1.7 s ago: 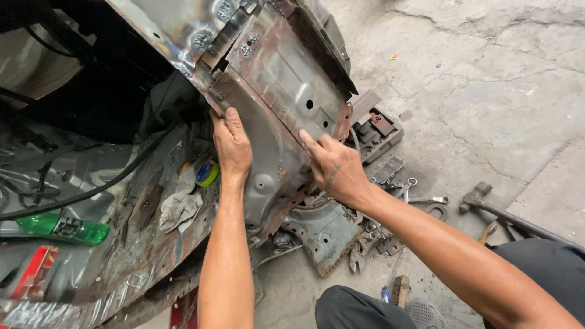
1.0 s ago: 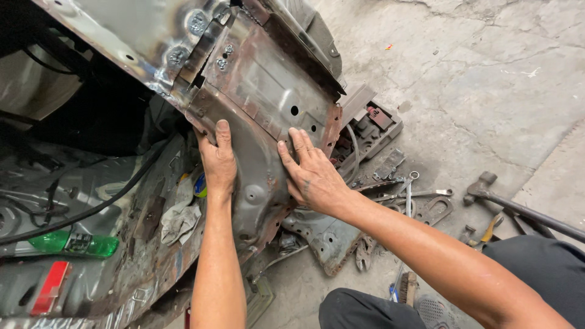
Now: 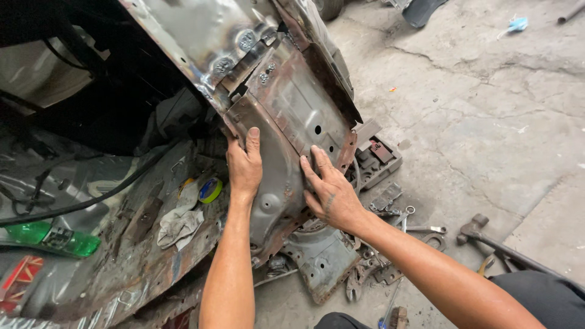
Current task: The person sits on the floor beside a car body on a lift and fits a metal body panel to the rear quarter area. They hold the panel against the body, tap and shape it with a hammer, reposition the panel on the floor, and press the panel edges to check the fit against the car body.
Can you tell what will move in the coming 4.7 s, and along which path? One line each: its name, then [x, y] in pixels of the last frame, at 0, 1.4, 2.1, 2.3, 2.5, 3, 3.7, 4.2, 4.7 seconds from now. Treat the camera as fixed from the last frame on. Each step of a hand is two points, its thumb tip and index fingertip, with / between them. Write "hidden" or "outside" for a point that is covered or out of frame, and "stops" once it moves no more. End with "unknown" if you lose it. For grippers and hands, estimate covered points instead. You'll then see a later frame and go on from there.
curved grey metal body panel: [285, 151] hidden hidden [293, 173] [299, 151] stops
yellow-handled hammer: [476, 270] [476, 270] [478, 272] [471, 260] [472, 274] [497, 248] [333, 65] [340, 58] [332, 65]

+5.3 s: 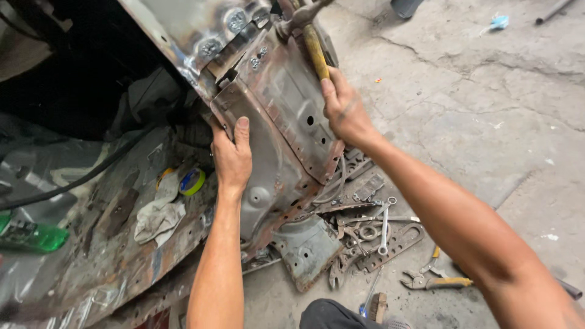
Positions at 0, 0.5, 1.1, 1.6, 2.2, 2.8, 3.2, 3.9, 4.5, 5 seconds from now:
curved grey metal body panel: [276, 140] [276, 140] [276, 139] [277, 141] [288, 147] [288, 150] [288, 153] [282, 132] [287, 141] [289, 153]
yellow-handled hammer: [315, 53] [323, 68] [323, 57] [330, 68] [371, 126] [367, 127] [370, 134] [321, 156] [318, 169] [320, 168]
left hand: [244, 118]/[225, 103] [244, 118]/[220, 102] [243, 117]/[218, 102] [245, 117]/[218, 102] [248, 112]/[235, 108] [247, 117]/[238, 119] [248, 115]/[235, 119] [249, 112]/[230, 102] [253, 112]/[234, 101] [241, 209]/[227, 187]
right hand: [327, 77]/[321, 66] [331, 91]/[327, 87] [330, 87]/[327, 95] [339, 96]/[335, 102] [375, 144]/[370, 150] [373, 145]/[369, 153] [377, 156]/[376, 160] [338, 179]/[340, 170] [339, 178]/[341, 163] [342, 177]/[343, 160]

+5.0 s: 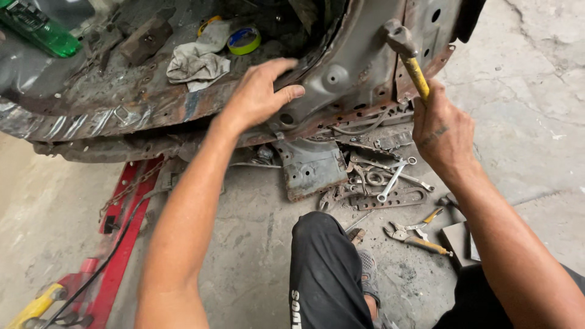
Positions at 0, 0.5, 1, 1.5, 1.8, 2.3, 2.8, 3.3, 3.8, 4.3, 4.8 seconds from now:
curved grey metal body panel: [375, 50] [364, 61] [365, 64] [360, 68] [358, 72] [349, 69] [349, 69] [349, 69] [349, 69] [357, 56] [369, 50]
yellow-handled hammer: [416, 75] [434, 65] [440, 55] [437, 56] [435, 63] [429, 57] [441, 54] [453, 47] stops
left hand: [302, 86]/[294, 56] [243, 108]/[245, 106] [283, 118]/[276, 109] [282, 120]/[277, 107] [277, 121]/[273, 109] [323, 160]/[312, 133] [354, 128]/[317, 90] [376, 159]/[365, 133] [342, 156]/[345, 151] [278, 107]/[271, 101] [286, 102]/[283, 105]
right hand: [417, 101]/[429, 83] [436, 94]/[449, 80] [445, 91]/[460, 74] [444, 90]/[457, 74] [440, 92]/[453, 78] [438, 91]/[450, 75] [444, 88]/[459, 67] [457, 85]/[469, 67] [452, 82]/[467, 65] stops

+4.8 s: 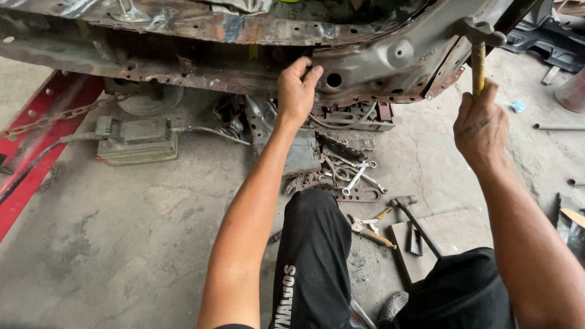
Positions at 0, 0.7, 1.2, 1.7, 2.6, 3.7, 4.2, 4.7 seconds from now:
curved grey metal body panel: [427, 41] [424, 41] [426, 44] [425, 44] [417, 53] stops
yellow-handled hammer: [478, 68] [477, 68] [474, 69] [473, 70] [465, 75] [457, 77] stops
left hand: [321, 67]/[314, 70] [319, 72]/[319, 66] [317, 76]/[321, 69] [317, 73]/[315, 59] [314, 78]/[315, 66] [318, 88]/[309, 77] [317, 84]/[306, 75] [325, 66]/[311, 57]
right hand: [468, 95]/[484, 84] [465, 96]/[482, 84] [463, 97]/[480, 84] [462, 97]/[478, 83] [455, 99]/[472, 83] [449, 99]/[465, 87] [447, 100]/[461, 88] [446, 99]/[459, 88]

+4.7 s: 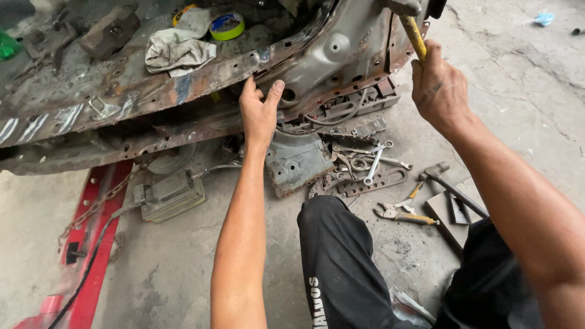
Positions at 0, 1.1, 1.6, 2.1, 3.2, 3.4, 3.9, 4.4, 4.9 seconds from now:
curved grey metal body panel: [359, 35] [354, 41] [358, 23] [352, 50] [349, 54] [351, 53] [347, 57] stops
yellow-handled hammer: [414, 37] [411, 41] [415, 41] [416, 47] [411, 51] [413, 49] [412, 57] [415, 53] [415, 53]
left hand: [280, 81]/[268, 76] [280, 98]/[263, 104] [276, 99]/[257, 108] [274, 96]/[255, 103] [277, 97]/[263, 100] [278, 95]/[263, 98] [275, 94]/[261, 101] [278, 95]/[267, 101] [277, 96]/[262, 103]
right hand: [416, 61]/[425, 44] [410, 63]/[419, 46] [409, 56]/[414, 38] [397, 51]/[398, 32] [394, 56]/[392, 39] [396, 55]/[394, 39] [397, 56]/[392, 52] [402, 60]/[396, 50] [402, 65]/[396, 53]

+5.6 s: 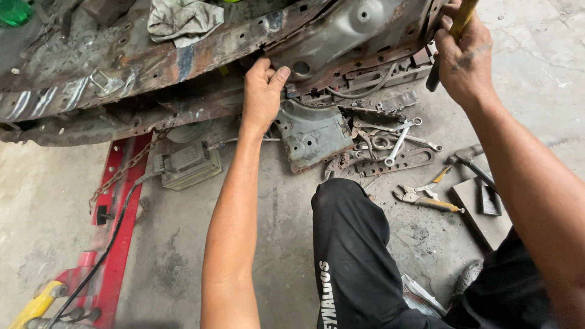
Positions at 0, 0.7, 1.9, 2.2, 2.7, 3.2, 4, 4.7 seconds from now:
curved grey metal body panel: [375, 23] [381, 12] [483, 121] [565, 185] [488, 189] [538, 208] [523, 201] [420, 169]
yellow-handled hammer: [463, 18] [471, 6] outside outside outside stops
hammer with long dark metal handle: [481, 174] [481, 174] [481, 174] [481, 174] [481, 174] [481, 174] [481, 174] [499, 207]
left hand: [290, 65]/[281, 71] [286, 60]/[287, 52] [389, 136]/[381, 125] [484, 154]/[489, 150] [483, 154]/[476, 157] [544, 166]/[532, 165] [436, 198]/[441, 196] [381, 182]/[377, 171]
right hand: [444, 32]/[438, 15] [445, 33]/[444, 4] outside outside outside [560, 203]/[550, 211] outside [496, 235]/[501, 232]

